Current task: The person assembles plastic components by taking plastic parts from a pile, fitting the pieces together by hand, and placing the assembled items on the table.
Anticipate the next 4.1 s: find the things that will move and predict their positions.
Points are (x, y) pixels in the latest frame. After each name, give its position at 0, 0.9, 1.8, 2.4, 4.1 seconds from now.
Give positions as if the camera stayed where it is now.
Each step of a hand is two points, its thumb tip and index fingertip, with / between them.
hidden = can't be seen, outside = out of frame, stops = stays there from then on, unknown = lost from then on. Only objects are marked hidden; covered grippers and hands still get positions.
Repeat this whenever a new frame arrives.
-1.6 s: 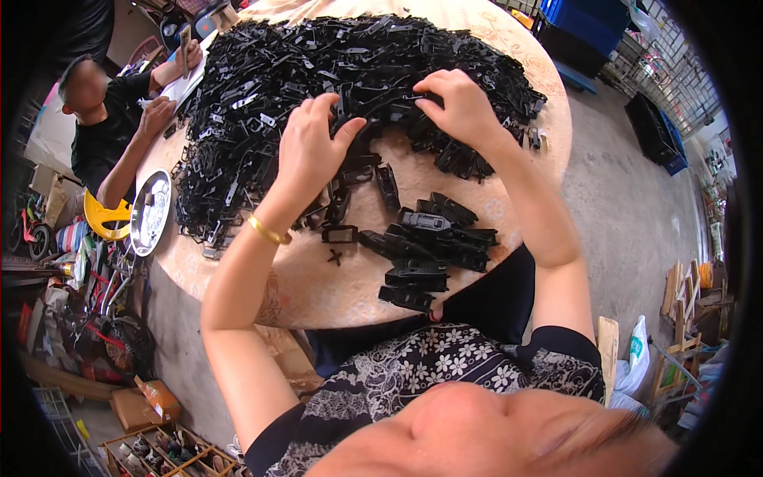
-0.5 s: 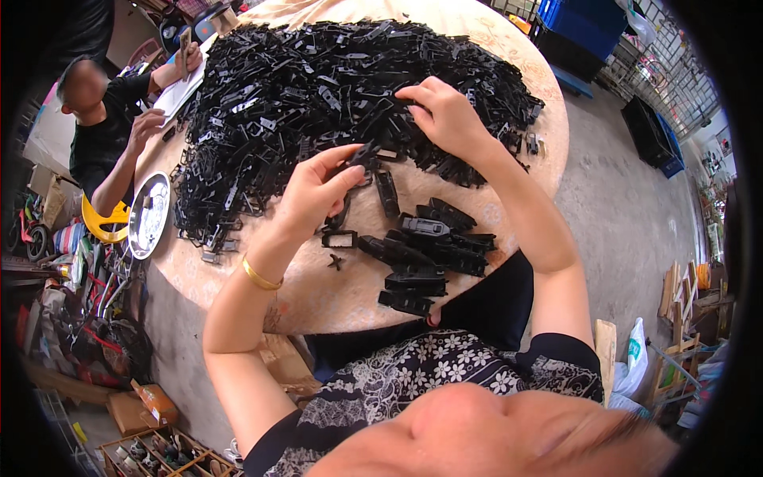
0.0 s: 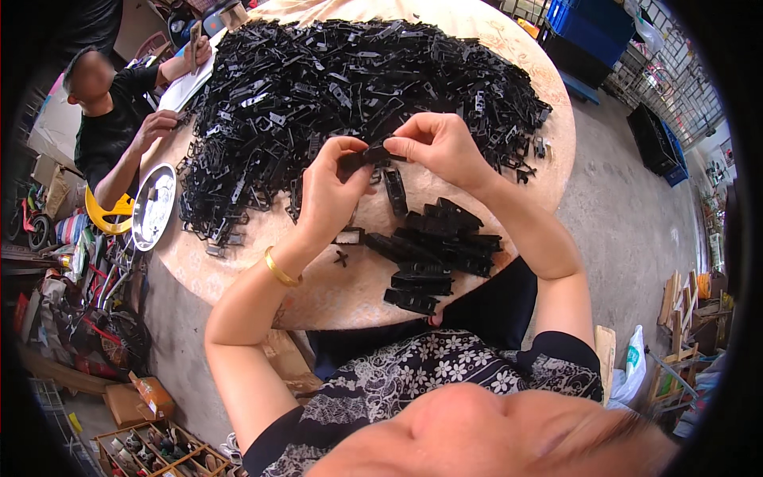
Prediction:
black plastic housing: (361, 159) (367, 152) (382, 173) (379, 157) (426, 224)
left hand: (369, 165)/(363, 148) (365, 161)/(364, 132) (380, 175)/(384, 157) (359, 157)/(370, 146) (408, 232)/(429, 206)
right hand: (388, 145)/(394, 144) (383, 156)/(399, 157) (423, 136)/(418, 131) (400, 150)/(400, 141) (403, 142)/(407, 133)

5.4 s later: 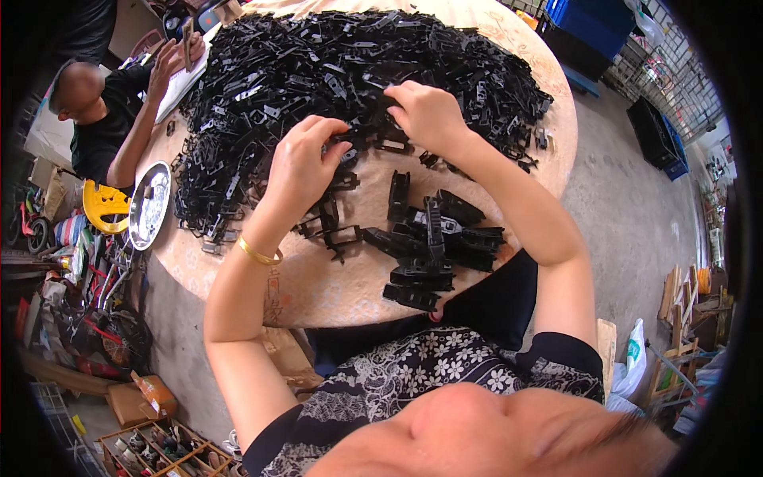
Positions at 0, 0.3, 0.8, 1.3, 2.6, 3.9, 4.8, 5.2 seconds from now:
black plastic housing: (339, 141) (326, 131) (305, 116) (314, 120) (349, 140) (373, 145) (365, 151) (351, 136)
left hand: (345, 147)/(341, 132) (351, 140)/(360, 104) (307, 129)/(307, 109) (331, 134)/(323, 119) (335, 138)/(342, 129) (351, 143)/(364, 132) (351, 145)/(369, 126) (332, 134)/(342, 116)
right hand: (391, 112)/(388, 93) (374, 146)/(365, 128) (366, 160)/(338, 141) (392, 121)/(385, 117) (395, 121)/(401, 121) (403, 135)/(393, 116) (378, 159)/(371, 147) (398, 149)/(415, 142)

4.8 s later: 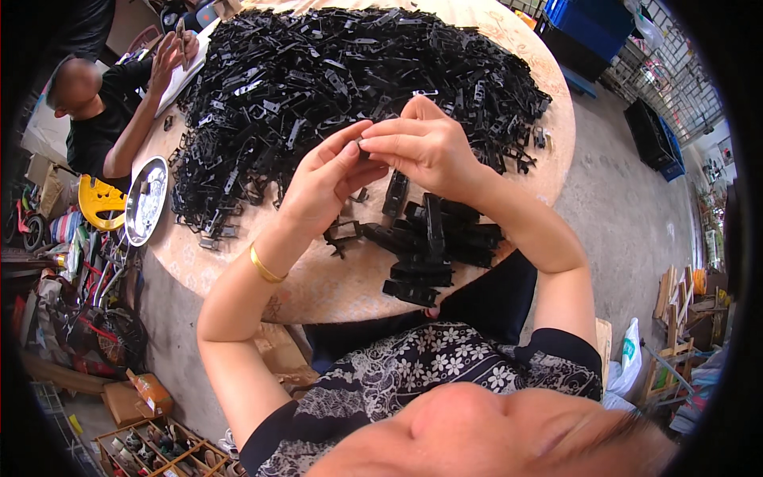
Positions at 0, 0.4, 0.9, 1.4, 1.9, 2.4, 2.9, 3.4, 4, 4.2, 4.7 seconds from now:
black plastic housing: (365, 148) (351, 132) (365, 139) (366, 140) (363, 143) hidden hidden hidden hidden hidden hidden
black plastic housing: hidden hidden hidden hidden hidden hidden hidden (322, 116) (381, 140) (376, 143) (369, 142)
left hand: (352, 141)/(369, 123) (332, 130)/(342, 113) (342, 140)/(353, 124) (356, 147)/(359, 123) (363, 149)/(362, 119) (420, 245)/(439, 218) (327, 107)/(340, 82) (334, 113)/(332, 100) (355, 138)/(370, 129) (358, 142)/(376, 132) (356, 136)/(372, 123)
right hand: (378, 156)/(371, 144) (397, 146)/(414, 140) (384, 137)/(389, 139) (383, 125)/(392, 136) (383, 150)/(376, 137) (371, 166)/(366, 154) (385, 176)/(383, 166) (452, 141)/(449, 128) (402, 128)/(399, 120) (390, 142)/(383, 124) (384, 151)/(373, 139)

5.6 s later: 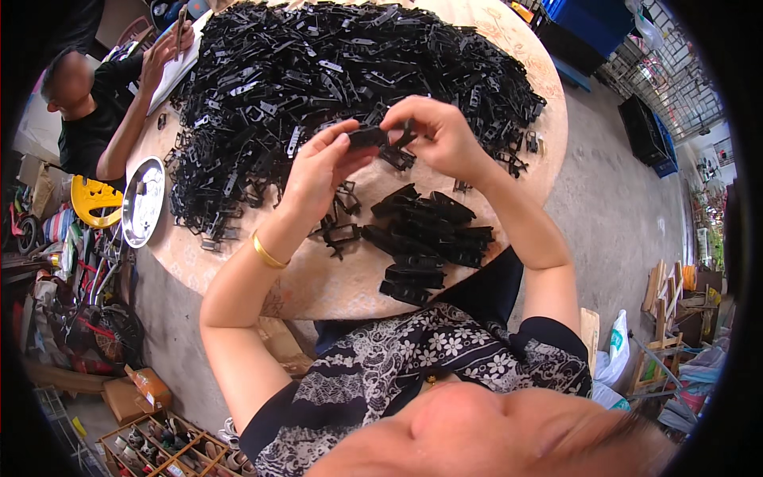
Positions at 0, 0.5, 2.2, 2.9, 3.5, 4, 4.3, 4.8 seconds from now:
black plastic housing: (366, 138) (383, 150) hidden hidden hidden (445, 183) hidden hidden
bunch of assembled black plastic components: (424, 238) (424, 238) (424, 238) (424, 238) (424, 238) (424, 238) (426, 243) (444, 291)
left hand: (343, 132)/(359, 124) (367, 144)/(383, 136) outside (580, 42)/(578, 36) (547, 103)/(549, 101) (444, 186)/(459, 163) (412, 234)/(427, 206) (433, 336)/(446, 317)

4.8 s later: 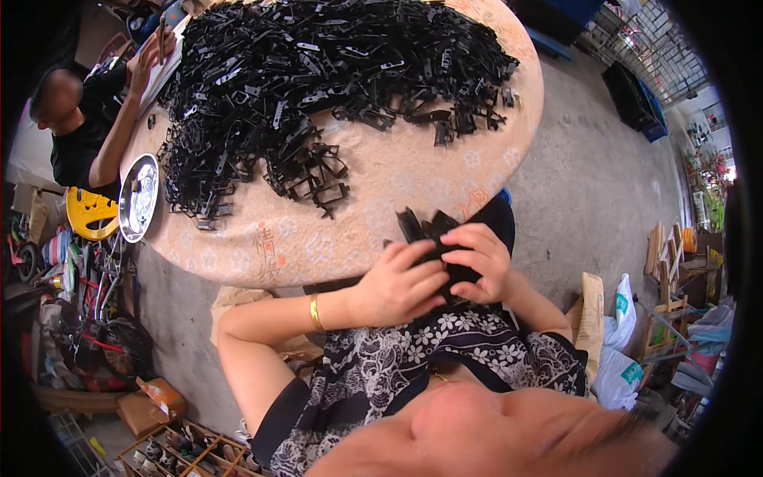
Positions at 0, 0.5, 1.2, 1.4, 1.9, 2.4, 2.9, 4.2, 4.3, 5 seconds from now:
black plastic housing: hidden hidden hidden hidden (321, 107) (306, 105) (312, 116) (324, 105) (330, 104) (338, 114)
left hand: (433, 297)/(444, 275) (338, 232)/(333, 164) (338, 122)/(331, 80) (326, 120)/(333, 87) (329, 115)/(329, 99) (316, 112)/(313, 101) (310, 121)/(314, 109) (308, 103)/(314, 93) (310, 104)/(317, 94) (341, 120)/(339, 99)
right hand: (446, 290)/(449, 253) (468, 175)/(471, 156) (385, 102)/(363, 75) (362, 112)/(336, 89) (360, 110)/(349, 98) (362, 114)/(345, 103) (366, 108)/(347, 98) (383, 116)/(376, 106) (376, 100)/(368, 90) (352, 117)/(356, 109)

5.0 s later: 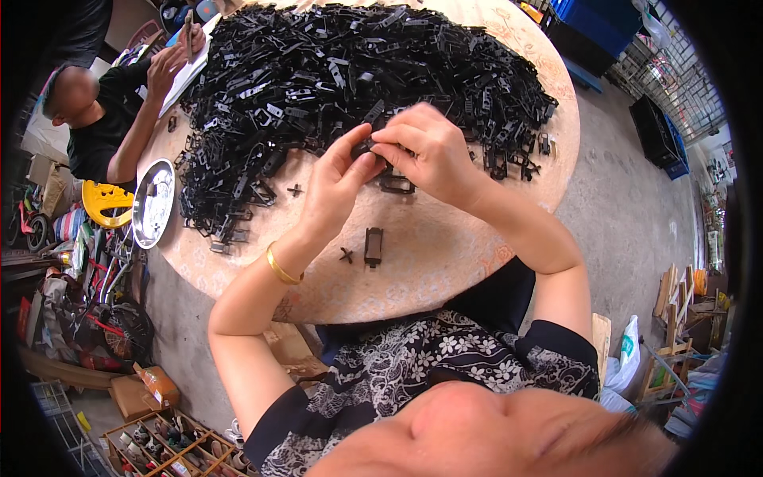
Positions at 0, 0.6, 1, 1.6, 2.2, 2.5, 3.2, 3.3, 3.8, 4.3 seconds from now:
black plastic housing: (366, 147) (375, 149) (434, 236) (424, 247) stops
left hand: (368, 152)/(368, 127) (366, 148)/(367, 114) (422, 239)/(435, 217) (345, 147)/(341, 131) (371, 151)/(373, 143) (375, 120)/(391, 103) (346, 130)/(354, 86) (343, 128)/(347, 84) (328, 78)/(320, 71) (363, 90)/(367, 89)
right hand: (381, 151)/(385, 143) (393, 152)/(381, 139) (432, 168)/(415, 160) (410, 110)/(402, 95) (405, 105)/(405, 84) (411, 94)/(414, 77) (404, 103)/(406, 84) (404, 104)/(405, 86) (411, 99)/(412, 80) (413, 91)/(416, 74)

